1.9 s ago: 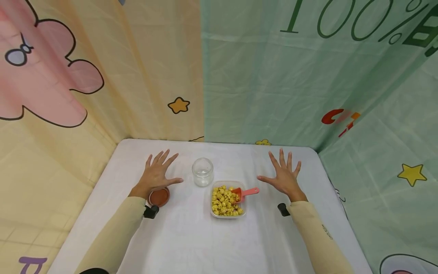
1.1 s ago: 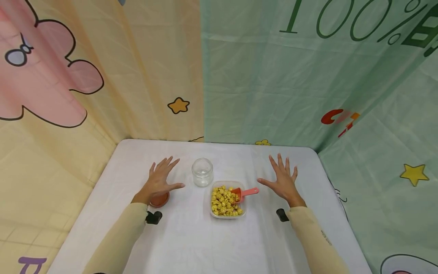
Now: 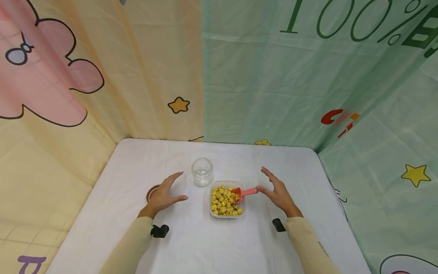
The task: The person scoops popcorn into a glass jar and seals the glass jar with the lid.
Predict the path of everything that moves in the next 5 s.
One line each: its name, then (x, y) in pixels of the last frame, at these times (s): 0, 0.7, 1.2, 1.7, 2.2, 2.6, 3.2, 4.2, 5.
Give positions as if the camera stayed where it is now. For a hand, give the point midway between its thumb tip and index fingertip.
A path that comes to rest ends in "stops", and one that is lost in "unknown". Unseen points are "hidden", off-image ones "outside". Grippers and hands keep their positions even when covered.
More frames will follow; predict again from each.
left hand: (183, 186) (191, 196) (200, 201) (207, 203) (211, 204) stops
right hand: (258, 178) (251, 186) (249, 190) (248, 192) (250, 193) stops

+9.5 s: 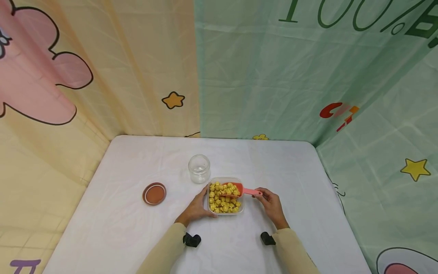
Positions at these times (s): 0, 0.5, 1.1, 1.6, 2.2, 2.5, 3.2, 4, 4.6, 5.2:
pink plastic scoop: (240, 190) (240, 189) (240, 184) (239, 180) (234, 172) (231, 168) (225, 162) (221, 161) (219, 159) (218, 157)
left hand: (212, 201) (209, 201) (196, 197) (188, 185) (190, 174) (190, 171) (194, 168) (196, 167) unknown
right hand: (253, 194) (255, 193) (255, 188) (253, 183) (248, 174) (246, 171) (239, 165) (234, 162) (232, 160) (231, 156)

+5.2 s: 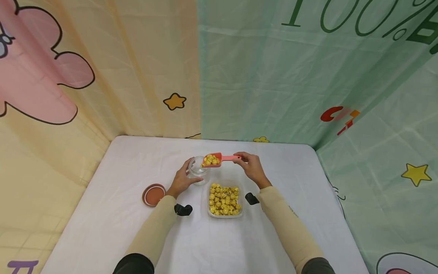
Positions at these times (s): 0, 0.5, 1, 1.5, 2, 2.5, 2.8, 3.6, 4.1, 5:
pink plastic scoop: (219, 159) (219, 158) (218, 158) (219, 157) (220, 157) (219, 158) (220, 158) (224, 162) (228, 165) (241, 176)
right hand: (232, 158) (231, 156) (230, 155) (230, 154) (230, 153) (231, 154) (232, 156) (237, 162) (242, 166) (255, 177)

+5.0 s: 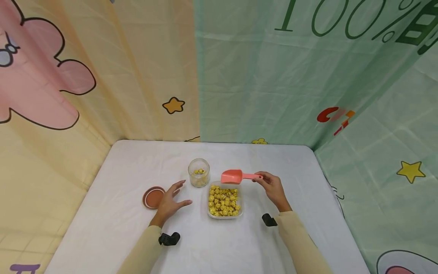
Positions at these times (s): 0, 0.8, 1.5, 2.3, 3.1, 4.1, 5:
pink plastic scoop: (239, 177) (242, 184) (241, 187) (240, 186) (237, 188) (234, 191) (233, 192)
left hand: (187, 192) (199, 206) (209, 206) stops
right hand: (253, 178) (257, 185) (254, 187) (247, 186) (244, 187) (244, 190) (241, 192)

